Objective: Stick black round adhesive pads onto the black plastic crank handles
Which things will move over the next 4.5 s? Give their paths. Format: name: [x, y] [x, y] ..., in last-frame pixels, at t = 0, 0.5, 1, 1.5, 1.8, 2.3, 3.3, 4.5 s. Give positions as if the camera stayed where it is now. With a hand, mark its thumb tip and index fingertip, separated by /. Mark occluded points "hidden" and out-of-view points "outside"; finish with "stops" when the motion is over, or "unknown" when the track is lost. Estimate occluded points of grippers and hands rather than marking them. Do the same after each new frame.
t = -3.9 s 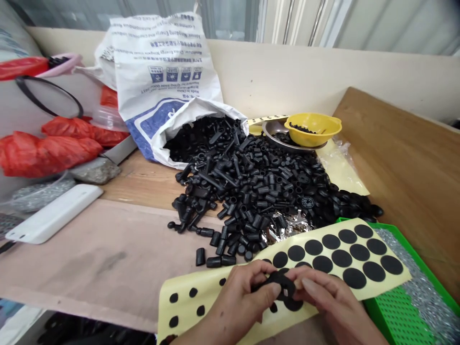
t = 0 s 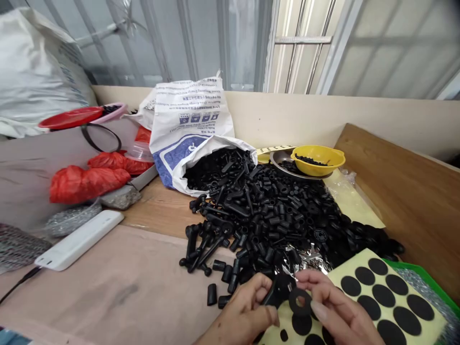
yellow sheet of black adhesive pads: [323, 316] [323, 316] [323, 316] [323, 316] [323, 316] [323, 316] outside [309, 333]
black plastic crank handle: [275, 294] [273, 310] [273, 315] [273, 314] [271, 317] [265, 321] hidden hidden
black round adhesive pad: hidden [292, 312] [289, 315] [285, 313] [283, 315] [275, 320] hidden hidden
left hand: [282, 316]/[275, 300] [278, 328]/[287, 301] [273, 335]/[288, 302] [283, 318]/[288, 306] [281, 316]/[282, 315] [276, 321]/[274, 313] unknown

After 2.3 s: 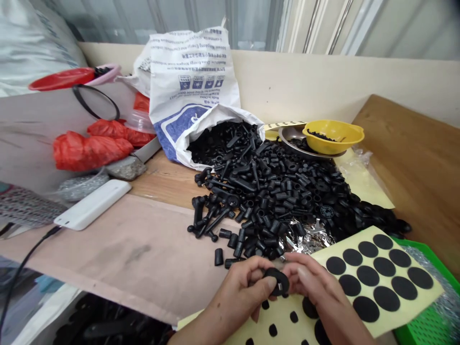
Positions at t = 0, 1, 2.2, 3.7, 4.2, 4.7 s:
yellow sheet of black adhesive pads: [313, 294] [307, 302] [309, 292] [319, 287] stops
black plastic crank handle: hidden hidden hidden [260, 271] [275, 281] [274, 284]
right hand: [296, 264]/[283, 258] [305, 289]/[299, 282] [304, 300]/[305, 313] unknown

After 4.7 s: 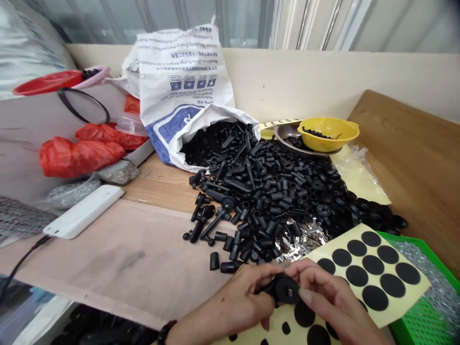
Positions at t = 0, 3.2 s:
yellow sheet of black adhesive pads: [310, 295] [299, 306]
left hand: [270, 310]/[297, 276] [204, 219]/[210, 211]

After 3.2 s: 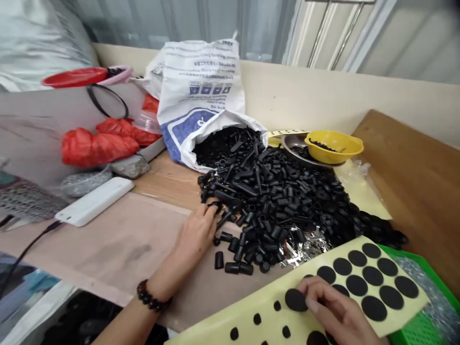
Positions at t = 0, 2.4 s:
yellow sheet of black adhesive pads: [303, 310] [319, 296]
black plastic crank handle: [214, 208] [273, 283]
left hand: [211, 218]/[217, 211] [284, 289]/[285, 278]
right hand: [307, 293]/[308, 309] [311, 285]/[314, 303]

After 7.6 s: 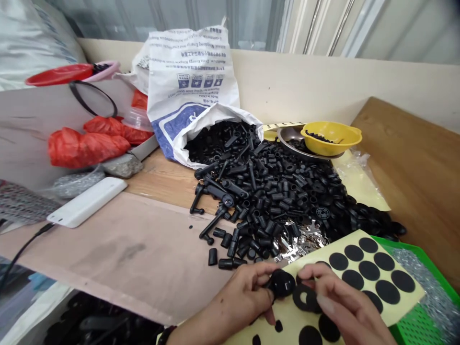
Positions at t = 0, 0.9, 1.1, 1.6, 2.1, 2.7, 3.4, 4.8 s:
yellow sheet of black adhesive pads: [306, 300] [306, 300] [306, 300] [306, 300] [306, 300] [306, 300] [306, 300] [293, 316]
black plastic crank handle: [274, 287] [269, 307] [269, 308] [269, 309] [271, 308] [270, 309] [271, 301] hidden
left hand: [282, 299]/[290, 280] [280, 291]/[299, 308] [280, 290]/[301, 305] [287, 295]/[296, 316] [278, 309]/[298, 314] [275, 313]/[299, 313] [282, 302]/[287, 301] outside

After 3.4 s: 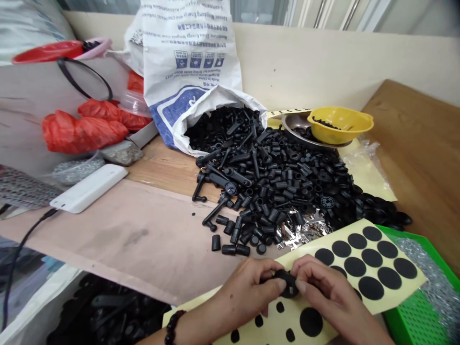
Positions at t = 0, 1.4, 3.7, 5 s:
yellow sheet of black adhesive pads: [302, 288] [295, 299] [318, 280] [318, 280]
black plastic crank handle: [198, 188] [198, 188] [276, 264] [284, 273]
black round adhesive pad: [310, 321] [310, 321] [315, 279] [301, 275]
left hand: [284, 285]/[289, 285] [273, 340]/[278, 331] [299, 286]/[295, 264] [291, 282]/[301, 281]
right hand: [299, 279]/[307, 297] [327, 321]/[314, 309] [322, 272]/[324, 286] [309, 273]/[319, 290]

